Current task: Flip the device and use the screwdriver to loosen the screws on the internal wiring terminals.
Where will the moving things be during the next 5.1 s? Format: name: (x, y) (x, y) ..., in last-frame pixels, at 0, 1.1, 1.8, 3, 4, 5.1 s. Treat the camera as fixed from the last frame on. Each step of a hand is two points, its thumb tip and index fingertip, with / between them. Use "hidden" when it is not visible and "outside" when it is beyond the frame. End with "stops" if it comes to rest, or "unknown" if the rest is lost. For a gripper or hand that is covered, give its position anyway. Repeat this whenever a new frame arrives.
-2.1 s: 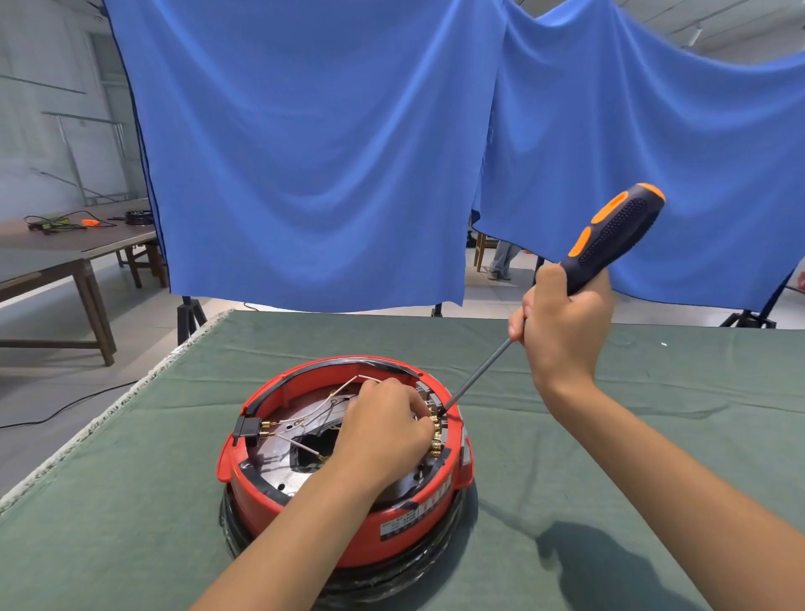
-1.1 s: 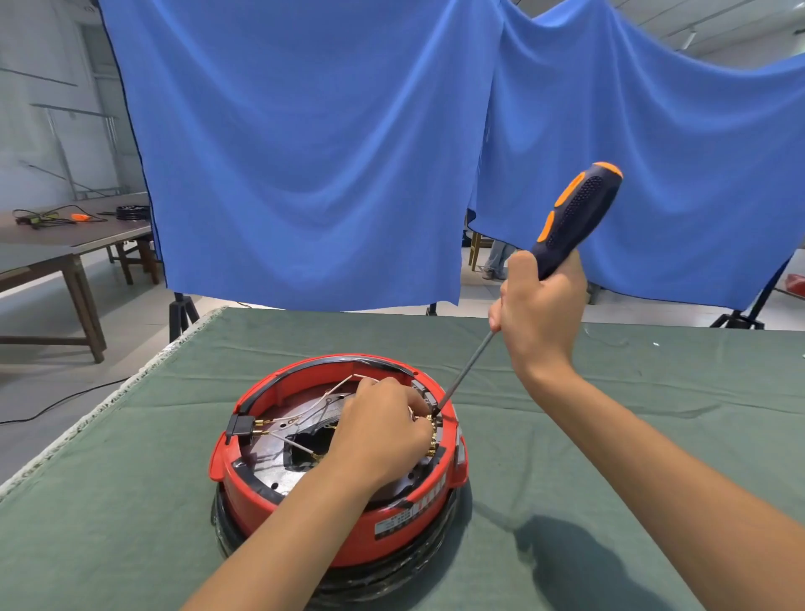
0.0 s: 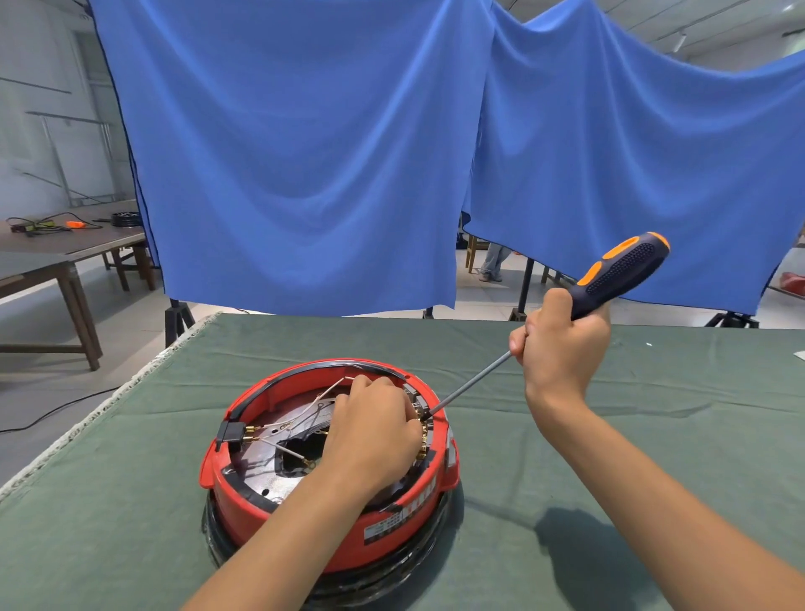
black and orange screwdriver: (580, 300) (583, 308) (549, 272) (505, 251) (496, 246) (543, 252)
left hand: (408, 405)/(415, 414) (412, 413)/(407, 427) (408, 415)/(411, 426) (403, 413)/(401, 426) (406, 414)/(401, 426) (402, 414)/(417, 405)
right hand: (550, 297)/(558, 302) (555, 305)/(559, 309) (522, 264)/(531, 276) (478, 254)/(489, 256) (471, 251)/(479, 252) (517, 252)/(528, 259)

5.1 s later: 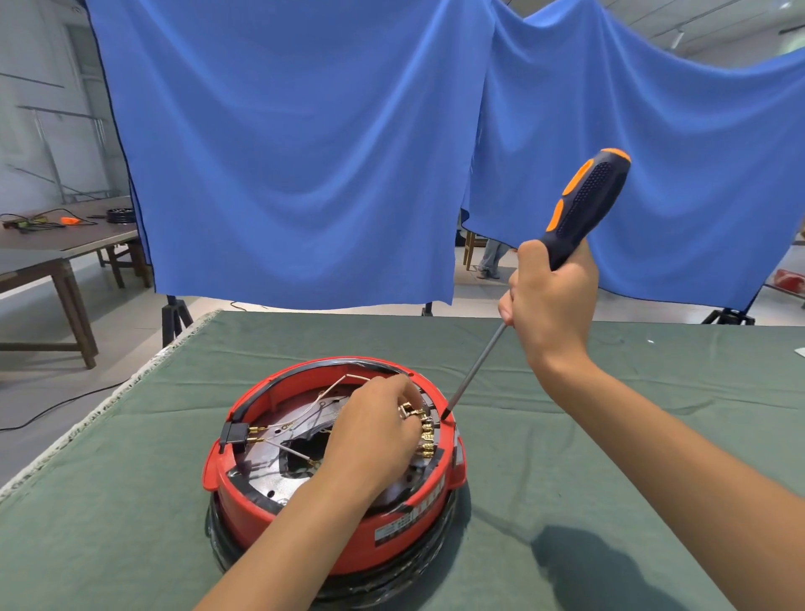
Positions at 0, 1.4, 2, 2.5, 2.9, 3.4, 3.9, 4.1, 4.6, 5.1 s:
black and orange screwdriver: (553, 249) (541, 254) (572, 273) (567, 261) (493, 243) (563, 267) (486, 241) (506, 245) (567, 269) (536, 250)
left hand: (409, 413)/(424, 404) (440, 416)/(435, 416) (437, 416)/(436, 410) (436, 415)/(434, 413) (434, 414)/(433, 412) (433, 414)/(432, 412) (432, 401)/(429, 396) stops
right hand: (526, 249)/(539, 256) (514, 253)/(527, 264) (544, 274)/(550, 272) (535, 265)/(545, 266) (467, 248)/(482, 250) (537, 268)/(542, 263) (462, 247)/(476, 249) (482, 248)/(488, 250) (540, 269)/(546, 266) (505, 253)/(517, 254)

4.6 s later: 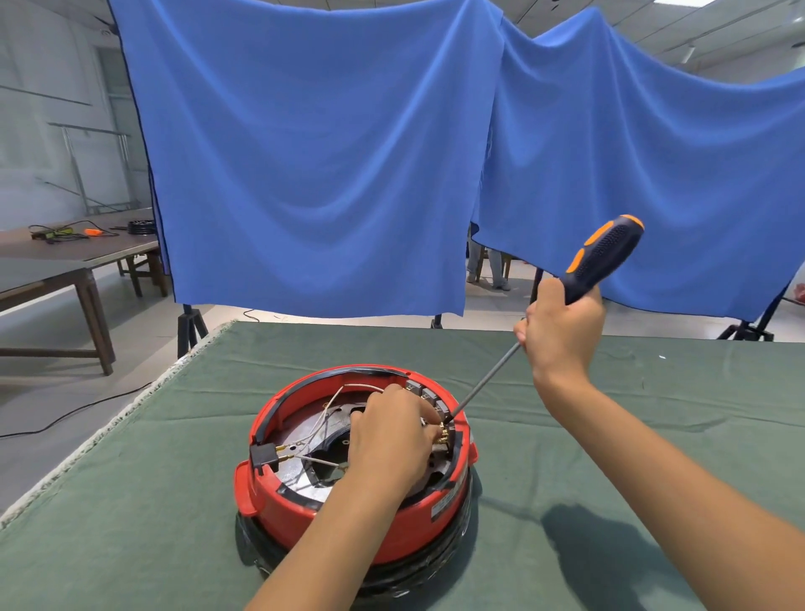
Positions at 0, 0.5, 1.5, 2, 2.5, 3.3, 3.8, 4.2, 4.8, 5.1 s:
black and orange screwdriver: (572, 286) (541, 269) (588, 301) (570, 309) (526, 315) (516, 340) (518, 342) (512, 337) (558, 337) (554, 339)
round red and black appliance: (356, 480) (356, 480) (356, 480) (356, 480) (356, 480) (398, 455) (401, 454) (391, 439) (368, 443) (368, 443)
white wire chain with several brass connectors: (343, 385) (347, 385) (341, 377) (406, 414) (425, 387) (425, 387) (425, 387) (425, 387) (410, 396) (408, 398)
left hand: (438, 416)/(439, 410) (437, 414)/(438, 409) (424, 386)/(422, 392) (396, 411)/(406, 387) (287, 424)/(315, 423) (314, 424)/(330, 432) (340, 417)/(339, 412) (307, 398)/(317, 399) (392, 385)/(404, 372) (394, 410)/(394, 376)
right hand: (546, 285)/(552, 283) (512, 271)/(523, 272) (558, 297)/(560, 306) (535, 298)/(540, 311) (488, 301)/(485, 317) (493, 321)/(484, 349) (489, 325)/(483, 353) (479, 324)/(474, 348) (530, 321)/(520, 341) (533, 320)/(516, 343)

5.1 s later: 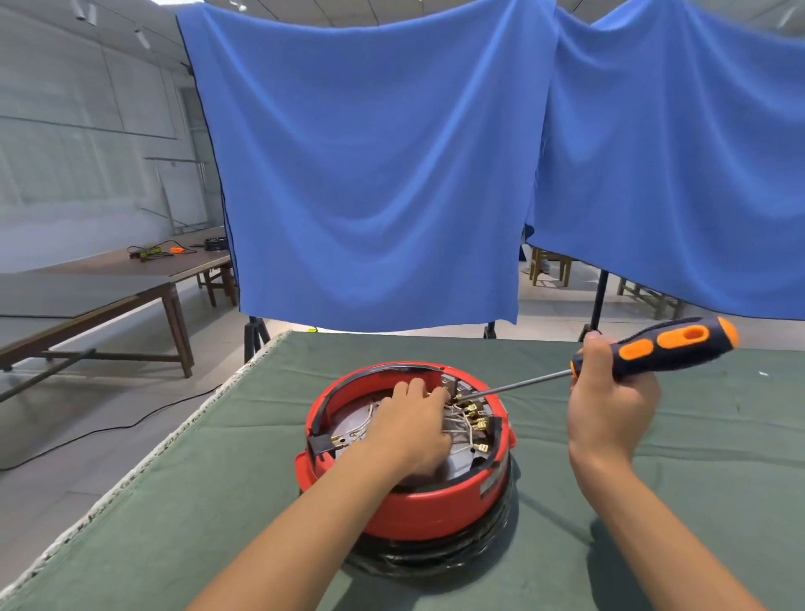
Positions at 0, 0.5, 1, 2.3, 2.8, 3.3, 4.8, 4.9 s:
black and orange screwdriver: (621, 358) (617, 362) (604, 364) (591, 350) (596, 351) (588, 339) (581, 290) (587, 292)
white wire chain with several brass connectors: (454, 418) (414, 401) (366, 483) (435, 535) stops
short white wire with brass terminal: hidden hidden hidden (420, 446) (420, 474) (422, 475) (432, 476) (432, 475)
left hand: (441, 428)/(441, 391) (416, 378)/(426, 382) (443, 378)/(428, 420) (435, 399)/(445, 402) (428, 421)/(440, 431) (436, 411)/(446, 420) (446, 411)/(454, 426) (446, 412)/(453, 426)
right hand: (595, 335)/(575, 361) (591, 338)/(574, 364) (576, 342)/(561, 365) (562, 325)/(555, 362) (564, 328)/(562, 364) (554, 322)/(558, 365) (553, 293)/(557, 316) (560, 296)/(561, 317)

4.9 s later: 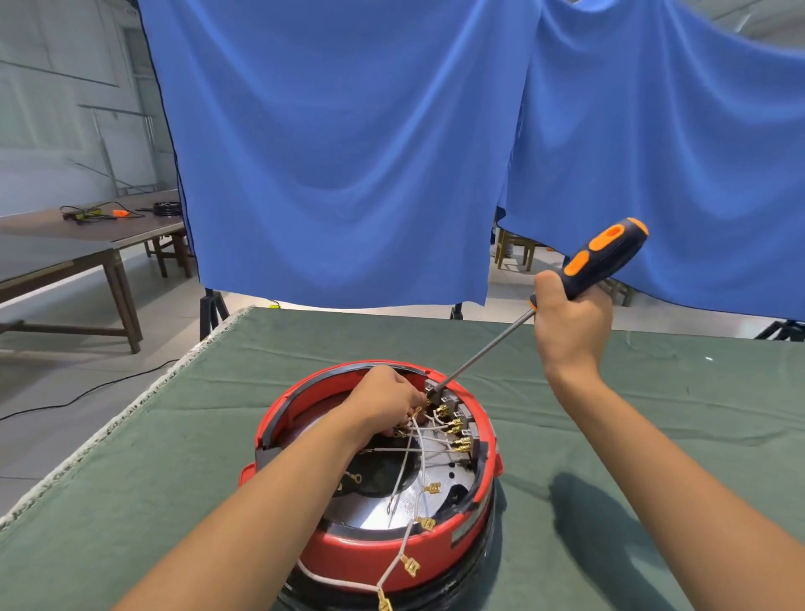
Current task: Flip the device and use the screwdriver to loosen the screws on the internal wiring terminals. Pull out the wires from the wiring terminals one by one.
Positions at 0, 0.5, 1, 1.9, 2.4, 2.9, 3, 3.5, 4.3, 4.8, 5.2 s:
black and orange screwdriver: (571, 277) (551, 277) (576, 294) (577, 303) (521, 285) (563, 298) (545, 306) (579, 331) (612, 303) (587, 327) (519, 365)
short white wire with brass terminal: (406, 459) (406, 459) (405, 459) (406, 457) (391, 456) (412, 464) (414, 464) (399, 457) (413, 270) (493, 362) (474, 363)
left hand: (422, 395)/(429, 409) (423, 397)/(427, 411) (421, 397)/(427, 410) (419, 396)/(429, 408) (421, 397)/(425, 410) (416, 398)/(421, 406) (417, 397)/(421, 405) (405, 373)/(404, 392) (419, 272)/(441, 280) (454, 338)/(469, 344) (469, 349)/(485, 357)
right hand: (545, 280)/(543, 301) (518, 276)/(537, 312) (542, 283)/(548, 322) (541, 291)/(544, 335) (485, 281)/(520, 317) (526, 287)/(537, 328) (509, 292)/(529, 335) (551, 321)/(548, 338) (552, 283)/(548, 281) (535, 316)/(546, 309) (492, 369)/(490, 353)

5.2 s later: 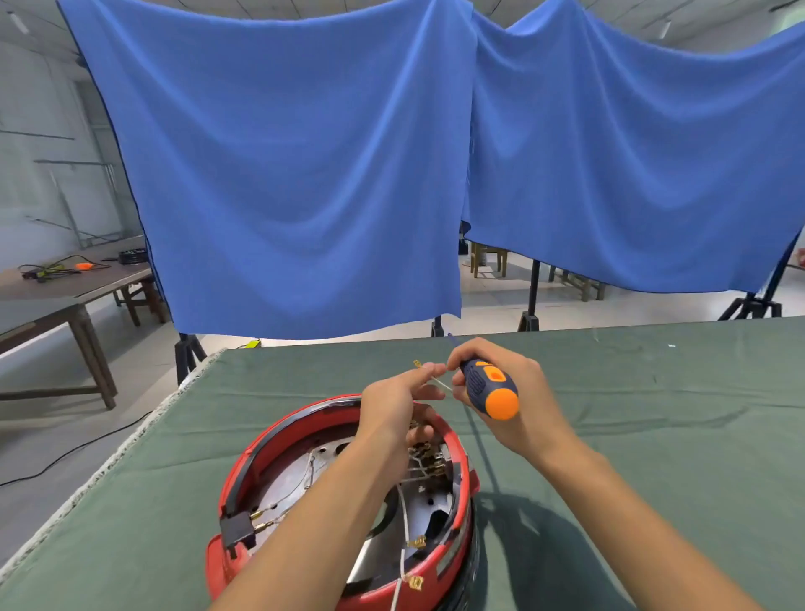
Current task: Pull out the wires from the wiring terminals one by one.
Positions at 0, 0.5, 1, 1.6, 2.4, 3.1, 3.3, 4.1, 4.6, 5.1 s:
black and orange screwdriver: (481, 380) (475, 399) (515, 399) (524, 417) (548, 327) (543, 334) (522, 350) (536, 319) (487, 280) (504, 297)
short white wire with brass terminal: (439, 383) (420, 362) (476, 373) (496, 423) (524, 441) stops
left hand: (434, 369)/(450, 376) (434, 362)/(445, 377) (419, 368)/(428, 365) (388, 398)/(396, 411) (409, 429)/(406, 428) (377, 418)/(390, 426) (375, 413)/(389, 418) (389, 428)/(392, 427) (394, 422)/(395, 425) (391, 422)/(395, 431)
right hand: (457, 387)/(450, 373) (442, 399)/(439, 388) (494, 398)/(483, 393) (501, 433)/(506, 415) (499, 322)/(516, 327) (500, 322)/(521, 353) (482, 336)/(502, 364) (500, 322)/(508, 349) (460, 289)/(477, 307) (474, 306)/(484, 325)

